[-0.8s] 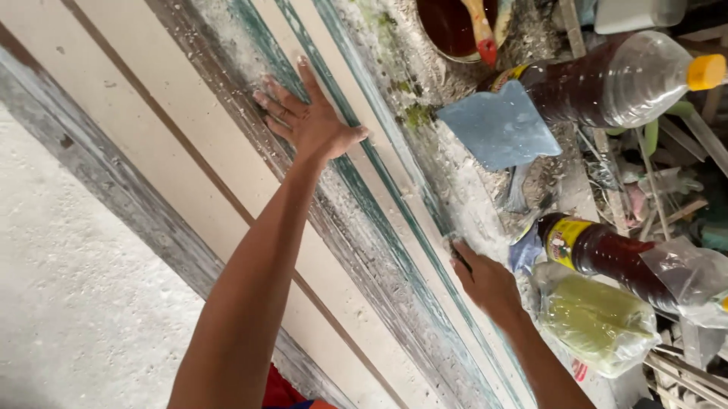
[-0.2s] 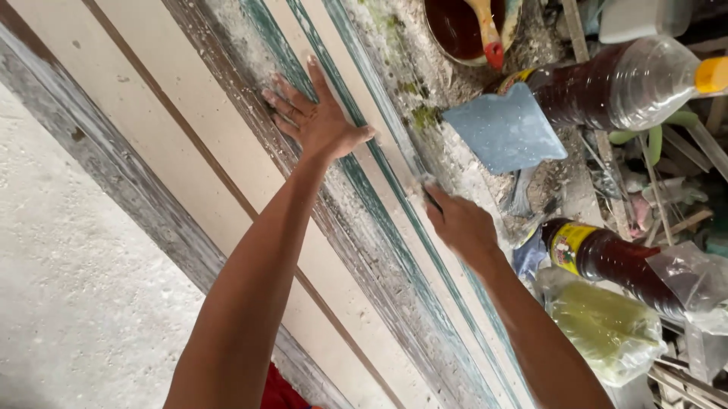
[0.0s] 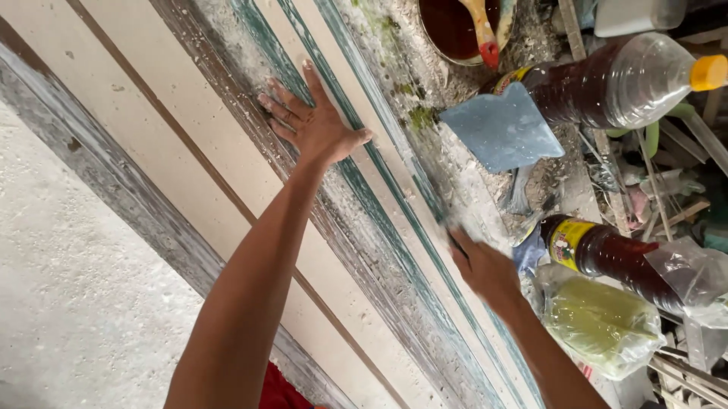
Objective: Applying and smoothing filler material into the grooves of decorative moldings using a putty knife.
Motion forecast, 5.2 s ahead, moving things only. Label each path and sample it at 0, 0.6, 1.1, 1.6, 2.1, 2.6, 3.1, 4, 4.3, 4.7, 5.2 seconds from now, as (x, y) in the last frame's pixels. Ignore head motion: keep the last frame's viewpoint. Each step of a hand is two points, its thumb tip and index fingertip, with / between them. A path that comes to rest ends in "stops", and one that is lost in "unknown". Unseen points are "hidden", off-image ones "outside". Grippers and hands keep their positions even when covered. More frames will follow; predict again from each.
small putty knife: (454, 240) (442, 210) (439, 195) (415, 151) (404, 133) (381, 89) (377, 75) (475, 193) (426, 104) (581, 343) (493, 235)
left hand: (371, 130)/(299, 63) (375, 129)/(300, 67) (380, 135)/(306, 72) (386, 136)/(312, 73) (389, 140)/(318, 80) (391, 138)/(316, 78) (390, 133)/(317, 75) (399, 134)/(325, 77) (400, 141)/(328, 82) (389, 130)/(311, 73) (402, 137)/(327, 79)
right hand: (449, 244)/(450, 224) (432, 210)/(432, 193) (432, 196)/(432, 177) (420, 168)/(420, 152) (411, 149)/(413, 132) (385, 101)/(388, 93) (384, 95)/(387, 81) (456, 169)/(448, 161) (400, 74)/(397, 88) (567, 316)/(569, 330) (490, 244)/(493, 223)

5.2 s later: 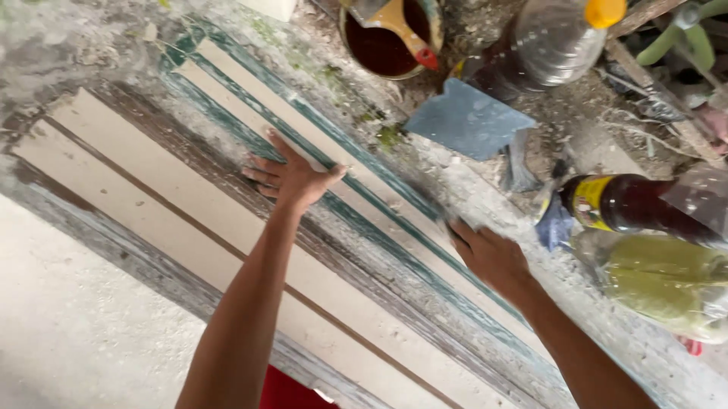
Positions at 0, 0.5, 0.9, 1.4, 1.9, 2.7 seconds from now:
small putty knife: (454, 231) (377, 172) (313, 132) (294, 129) (293, 127) (271, 90)
left hand: (343, 165)/(263, 132) (327, 149)/(281, 121) (234, 78)/(221, 58) (232, 91)/(221, 67) (229, 94)/(214, 73) (238, 96)/(222, 80)
right hand: (452, 240)/(451, 219) (386, 182)/(384, 164) (323, 146)/(328, 136) (302, 145)/(307, 132) (303, 141)/(303, 125) (277, 104)/(280, 91)

